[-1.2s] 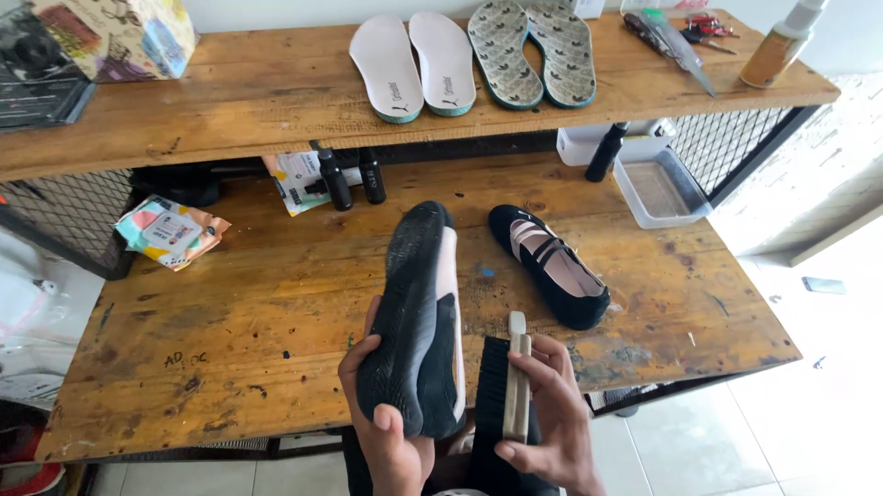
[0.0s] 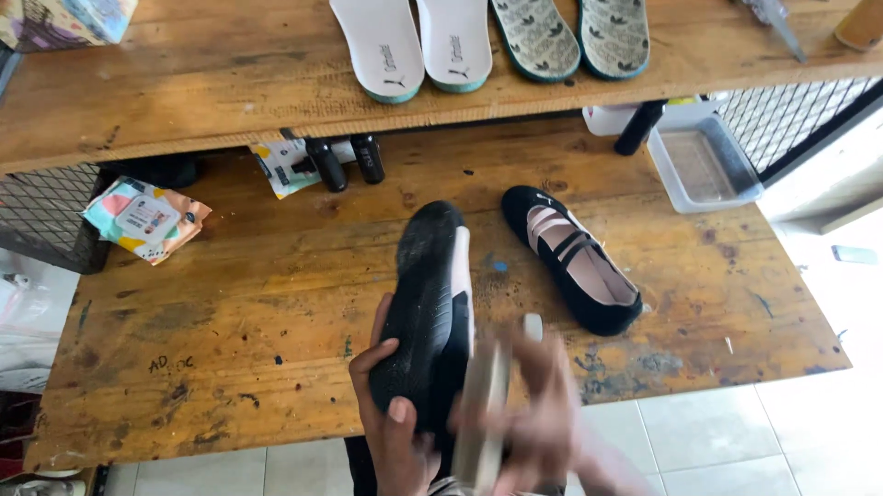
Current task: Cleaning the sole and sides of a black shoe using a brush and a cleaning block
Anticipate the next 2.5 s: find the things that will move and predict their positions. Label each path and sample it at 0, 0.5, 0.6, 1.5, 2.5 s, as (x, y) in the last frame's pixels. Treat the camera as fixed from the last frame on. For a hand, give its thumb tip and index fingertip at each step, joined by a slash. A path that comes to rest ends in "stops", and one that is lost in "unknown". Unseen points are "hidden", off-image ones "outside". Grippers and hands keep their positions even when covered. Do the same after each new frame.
black and pink flat shoe: (425, 331) (421, 318) (429, 313) (402, 293) (422, 318)
wooden shoe brush: (480, 411) (475, 423) (490, 335) (481, 317) hidden
left hand: (403, 396)/(400, 349) (403, 383)/(396, 337) (403, 386)/(402, 340) (325, 381)/(351, 318) (362, 437)/(375, 361)
right hand: (481, 426)/(465, 407) (491, 430)/(474, 395) (476, 352)/(497, 296) (471, 359)/(469, 296) (461, 460)/(454, 363)

